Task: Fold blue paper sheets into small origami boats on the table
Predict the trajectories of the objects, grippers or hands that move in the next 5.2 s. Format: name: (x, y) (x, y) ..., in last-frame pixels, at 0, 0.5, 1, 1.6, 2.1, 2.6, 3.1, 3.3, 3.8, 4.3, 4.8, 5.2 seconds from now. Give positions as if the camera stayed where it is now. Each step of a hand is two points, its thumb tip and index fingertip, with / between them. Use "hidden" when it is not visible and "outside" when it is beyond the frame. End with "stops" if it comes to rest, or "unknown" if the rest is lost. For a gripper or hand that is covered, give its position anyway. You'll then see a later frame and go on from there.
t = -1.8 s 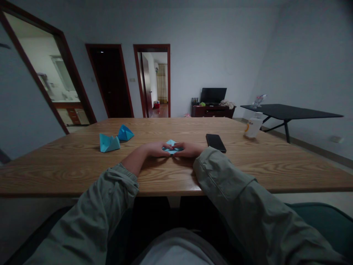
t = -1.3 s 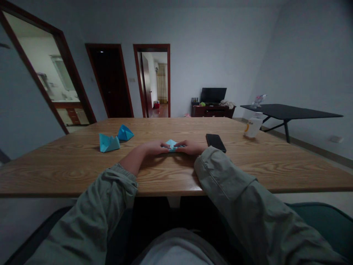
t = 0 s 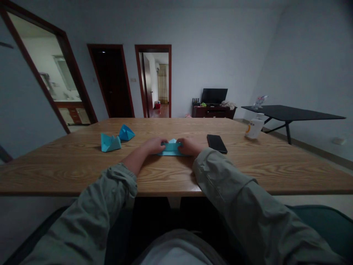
left hand: (163, 148)/(168, 145) (162, 146)/(164, 142) (160, 147)/(156, 146) (161, 150)/(159, 145) (161, 150)/(162, 148) (159, 151)/(160, 149) (160, 152)/(162, 150) (160, 153)/(164, 151) (163, 151)/(169, 146) (168, 150)/(173, 147) (167, 151)/(172, 148) (164, 148)/(168, 145)
right hand: (180, 148)/(177, 145) (176, 147)/(172, 140) (176, 148)/(173, 141) (175, 150)/(173, 143) (175, 151)/(174, 142) (186, 140)/(188, 139) (185, 146)/(185, 140) (186, 145)/(186, 137) (183, 149)/(179, 145) (184, 145)/(180, 140) (187, 145)/(186, 145) (187, 145)/(185, 144)

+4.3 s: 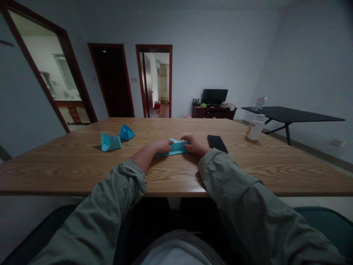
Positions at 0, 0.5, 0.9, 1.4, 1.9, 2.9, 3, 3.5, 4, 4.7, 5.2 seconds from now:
light blue origami paper: (177, 147) (177, 148) (176, 150) (174, 149) (175, 149) (179, 124) (183, 127) (177, 131) (178, 147) stops
left hand: (170, 149)/(175, 147) (169, 150)/(174, 148) (166, 147)/(169, 145) (163, 152)/(164, 151) (166, 151)/(164, 149) (175, 130)/(176, 131) (173, 130)/(174, 132) (167, 132)/(168, 132) (164, 150)/(165, 144) (163, 154)/(165, 149) (162, 150)/(164, 148)
right hand: (186, 145)/(182, 140) (189, 145)/(188, 145) (189, 145)/(187, 144) (187, 148)/(188, 144) (185, 150)/(189, 147) (173, 145)/(169, 137) (174, 144)/(171, 139) (192, 130)/(189, 132) (189, 143)/(190, 141) (190, 147)/(189, 146) (189, 148)/(189, 147)

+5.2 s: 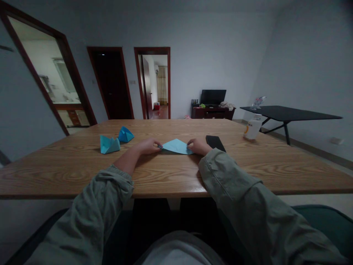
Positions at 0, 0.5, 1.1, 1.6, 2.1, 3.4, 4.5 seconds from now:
left hand: (160, 151)/(162, 149) (162, 148)/(163, 148) (160, 146)/(160, 143) (161, 149)/(160, 148) (160, 149)/(160, 151) (159, 150)/(161, 147) (168, 143)/(169, 142)
right hand: (188, 148)/(188, 147) (183, 141)/(185, 141) (186, 146)/(183, 144) (186, 146)/(184, 145) (187, 142)/(187, 139) (187, 147)/(184, 144) (173, 149)/(173, 142)

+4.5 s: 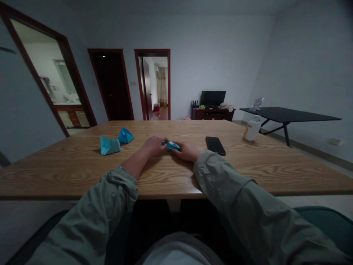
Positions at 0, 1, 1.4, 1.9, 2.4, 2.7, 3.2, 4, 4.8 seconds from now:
light blue origami paper: (173, 146) (176, 131) (175, 133) (175, 133) (174, 133) (174, 133) (173, 133) (175, 137) (175, 151)
left hand: (168, 144)/(169, 143) (178, 134)/(177, 131) (177, 135)/(175, 127) (177, 135)/(174, 127) (176, 135)/(174, 128) (175, 136)/(173, 128) (168, 135)/(170, 128) (172, 138)/(169, 130) (164, 151)/(168, 150)
right hand: (172, 151)/(172, 143) (174, 136)/(170, 137) (174, 137)/(171, 129) (174, 138)/(169, 132) (175, 137)/(169, 131) (175, 139)/(170, 132) (177, 135)/(176, 129) (176, 136)/(177, 136) (180, 153)/(178, 146)

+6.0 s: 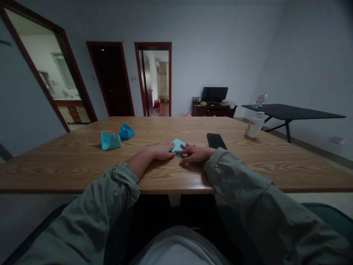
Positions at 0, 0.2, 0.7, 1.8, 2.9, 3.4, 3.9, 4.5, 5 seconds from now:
light blue origami paper: (178, 147) (178, 147) (180, 148) (179, 151) (173, 128) (179, 132) (181, 127) (183, 131) (182, 137)
left hand: (176, 155)/(175, 145) (176, 154)/(176, 147) (171, 145)/(173, 144) (180, 151)/(172, 149) (172, 123)/(171, 124) (180, 132)/(177, 132) (180, 137)/(187, 137) (180, 139)/(184, 138) (179, 138)/(179, 128)
right hand: (181, 164)/(176, 151) (181, 161)/(176, 150) (186, 144)/(185, 144) (181, 148)/(182, 145) (179, 133)/(180, 130) (182, 131)/(182, 127) (187, 130)/(185, 129) (184, 136)/(182, 134) (184, 131)/(181, 135)

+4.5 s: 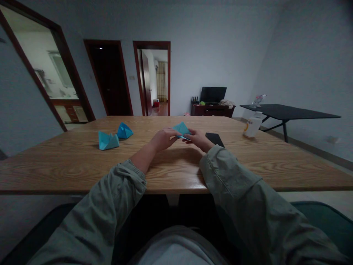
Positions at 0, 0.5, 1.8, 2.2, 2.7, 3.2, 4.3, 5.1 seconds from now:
light blue origami paper: (181, 130) (180, 136) (176, 135) (177, 129) (177, 132) (178, 133) (179, 134) (175, 138)
left hand: (178, 138)/(183, 137) (177, 137)/(178, 128) (178, 130)/(175, 134) (180, 132)/(178, 130) (178, 136)/(176, 127) (175, 132)/(177, 125) (179, 134)/(174, 127) (175, 141)/(173, 136)
right hand: (183, 135)/(181, 133) (182, 130)/(179, 134) (181, 134)/(183, 126) (175, 139)/(174, 128) (176, 139)/(175, 125) (180, 133)/(180, 124) (185, 137)/(180, 125) (180, 138)/(177, 137)

